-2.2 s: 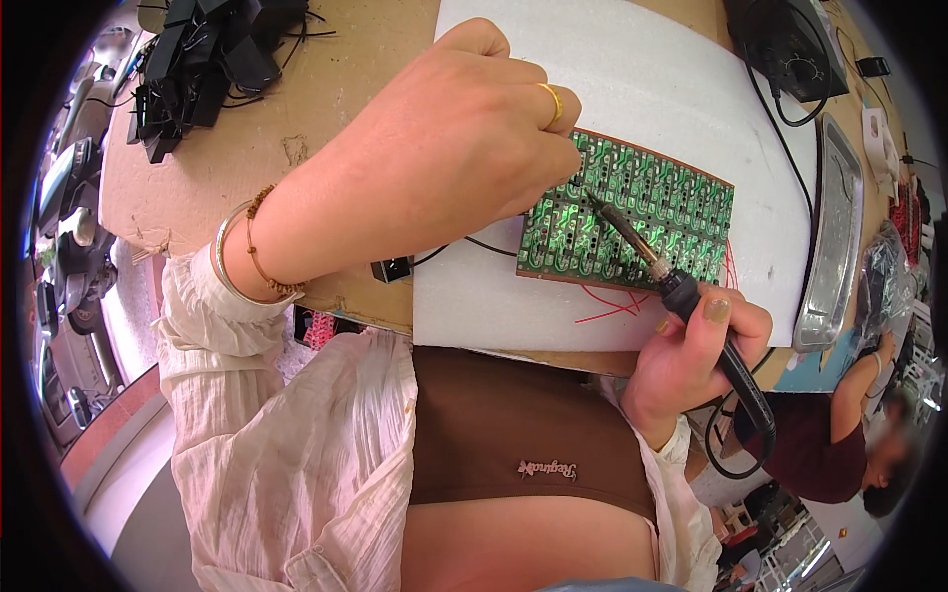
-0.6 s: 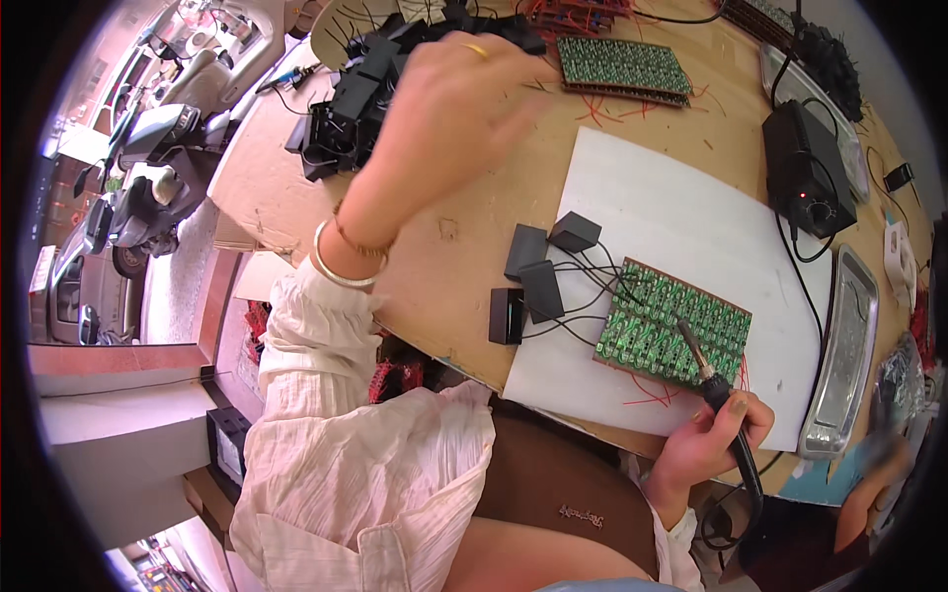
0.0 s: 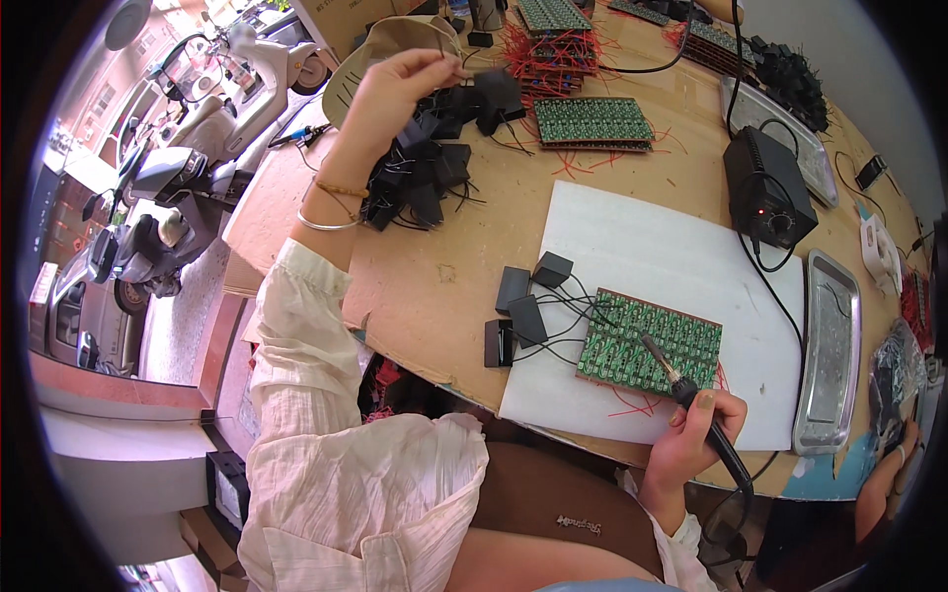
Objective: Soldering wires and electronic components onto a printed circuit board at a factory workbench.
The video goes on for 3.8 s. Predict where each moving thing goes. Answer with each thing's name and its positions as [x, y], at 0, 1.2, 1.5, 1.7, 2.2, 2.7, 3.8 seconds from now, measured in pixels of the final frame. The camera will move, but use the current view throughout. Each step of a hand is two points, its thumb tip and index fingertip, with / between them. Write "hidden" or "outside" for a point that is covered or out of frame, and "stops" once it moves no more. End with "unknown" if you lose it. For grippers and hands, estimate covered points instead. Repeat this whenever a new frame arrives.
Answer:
black-handled soldering iron: [687, 394] [669, 429] [662, 431] [661, 432] [660, 431] [670, 434] [672, 432]
left hand: [445, 59]/[459, 63] [558, 363]/[565, 359] [551, 365]/[563, 361] [553, 364]/[565, 361] [552, 360]/[564, 359] [548, 359]/[560, 358] [527, 265]/[487, 253]
right hand: [702, 396]/[705, 401] [684, 438]/[695, 433] [673, 441]/[686, 435] [673, 439]/[686, 436] [674, 435]/[686, 432] [685, 438]/[694, 434] [692, 436]/[696, 432]

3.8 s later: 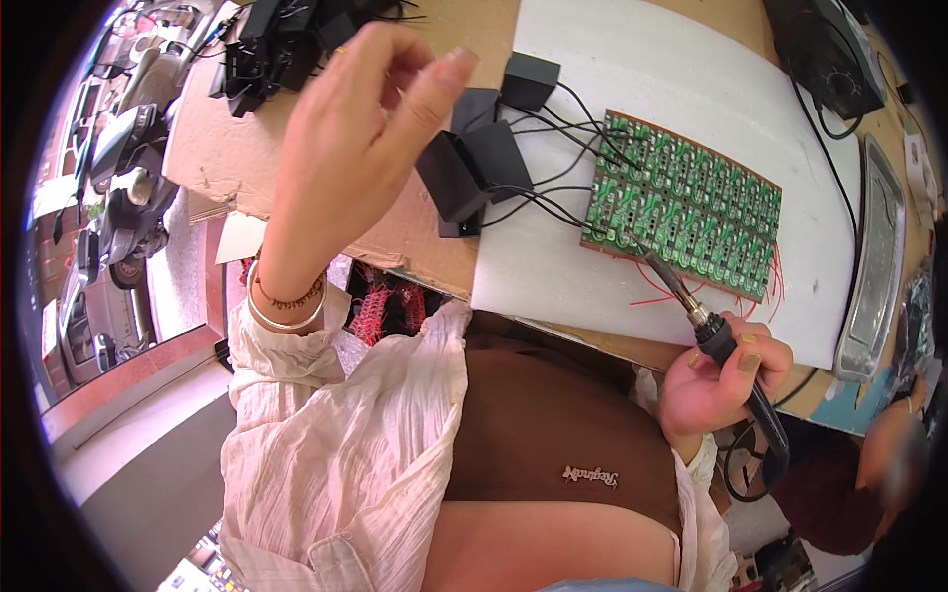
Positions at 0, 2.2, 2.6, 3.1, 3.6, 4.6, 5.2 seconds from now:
black-handled soldering iron: [715, 337] [708, 304] [707, 305] [709, 306] [715, 303] [721, 311] [719, 312]
black box capacitor with wires: hidden hidden hidden hidden hidden outside [343, 139]
left hand: [480, 76]/[423, 75] [572, 185]/[578, 179] [567, 188]/[576, 181] [566, 192]/[573, 183] [566, 190]/[575, 183] outside [354, 141]/[343, 104]
right hand: [744, 352]/[745, 341] [731, 316]/[743, 311] [725, 320]/[740, 316] [729, 321]/[740, 314] [739, 323]/[751, 310] [751, 322]/[746, 319] [747, 325]/[744, 318]

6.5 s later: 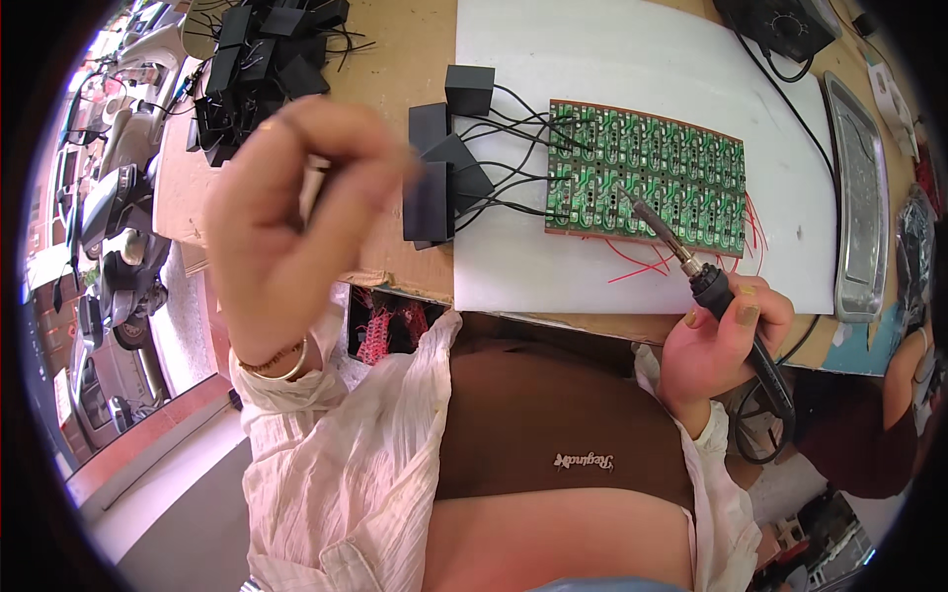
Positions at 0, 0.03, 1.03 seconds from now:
black box capacitor with wires: [320, 195] [362, 205] hidden
left hand: [368, 175]/[361, 166] [413, 206]/[405, 196] [530, 223]/[545, 210]

